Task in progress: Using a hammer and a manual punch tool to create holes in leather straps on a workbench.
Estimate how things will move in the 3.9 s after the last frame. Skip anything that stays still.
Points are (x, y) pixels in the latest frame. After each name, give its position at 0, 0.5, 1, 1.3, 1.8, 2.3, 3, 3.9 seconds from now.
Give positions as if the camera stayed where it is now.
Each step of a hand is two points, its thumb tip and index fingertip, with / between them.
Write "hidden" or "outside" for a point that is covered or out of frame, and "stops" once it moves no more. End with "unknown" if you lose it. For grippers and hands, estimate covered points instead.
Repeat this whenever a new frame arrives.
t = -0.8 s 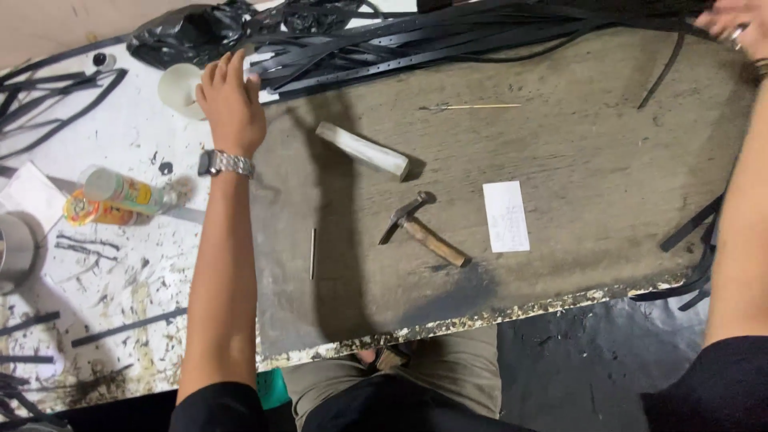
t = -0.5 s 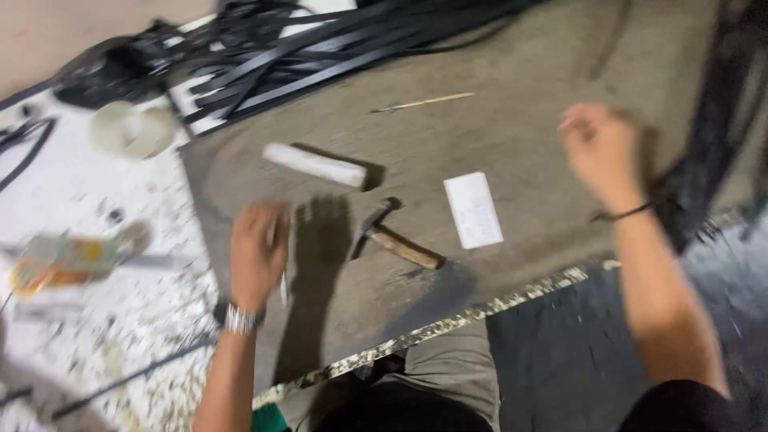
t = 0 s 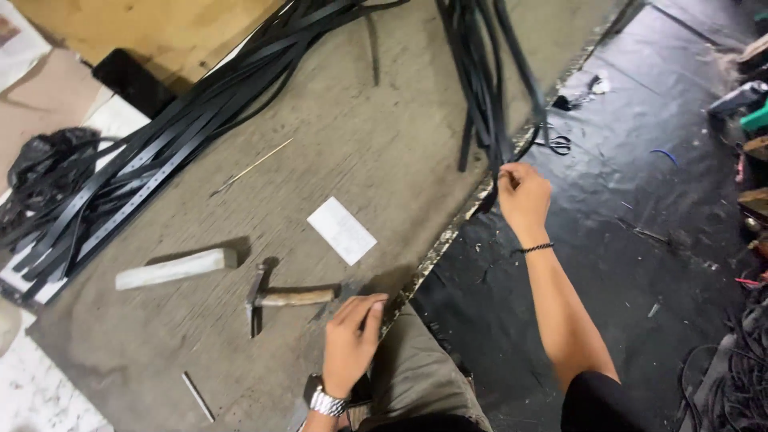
long black leather strap: hidden (496, 147) (488, 162) (430, 162) (432, 188) (428, 198) (408, 214) (295, 304)
bundle of black leather straps: (480, 66) (480, 66) (473, 89) (458, 85) (466, 113) stops
left hand: (378, 305)/(386, 299) (433, 295)/(439, 290) (425, 291)/(434, 289) (399, 273)/(399, 258) (377, 285)/(387, 268) (375, 294)/(372, 284) (347, 335)/(346, 318) outside
right hand: (507, 176)/(499, 174) (534, 161)/(538, 165) (488, 169)/(481, 179) (430, 150)/(425, 155) (430, 204)/(434, 217) (447, 234)/(444, 230) (402, 228)/(392, 235) (290, 276)/(294, 284)

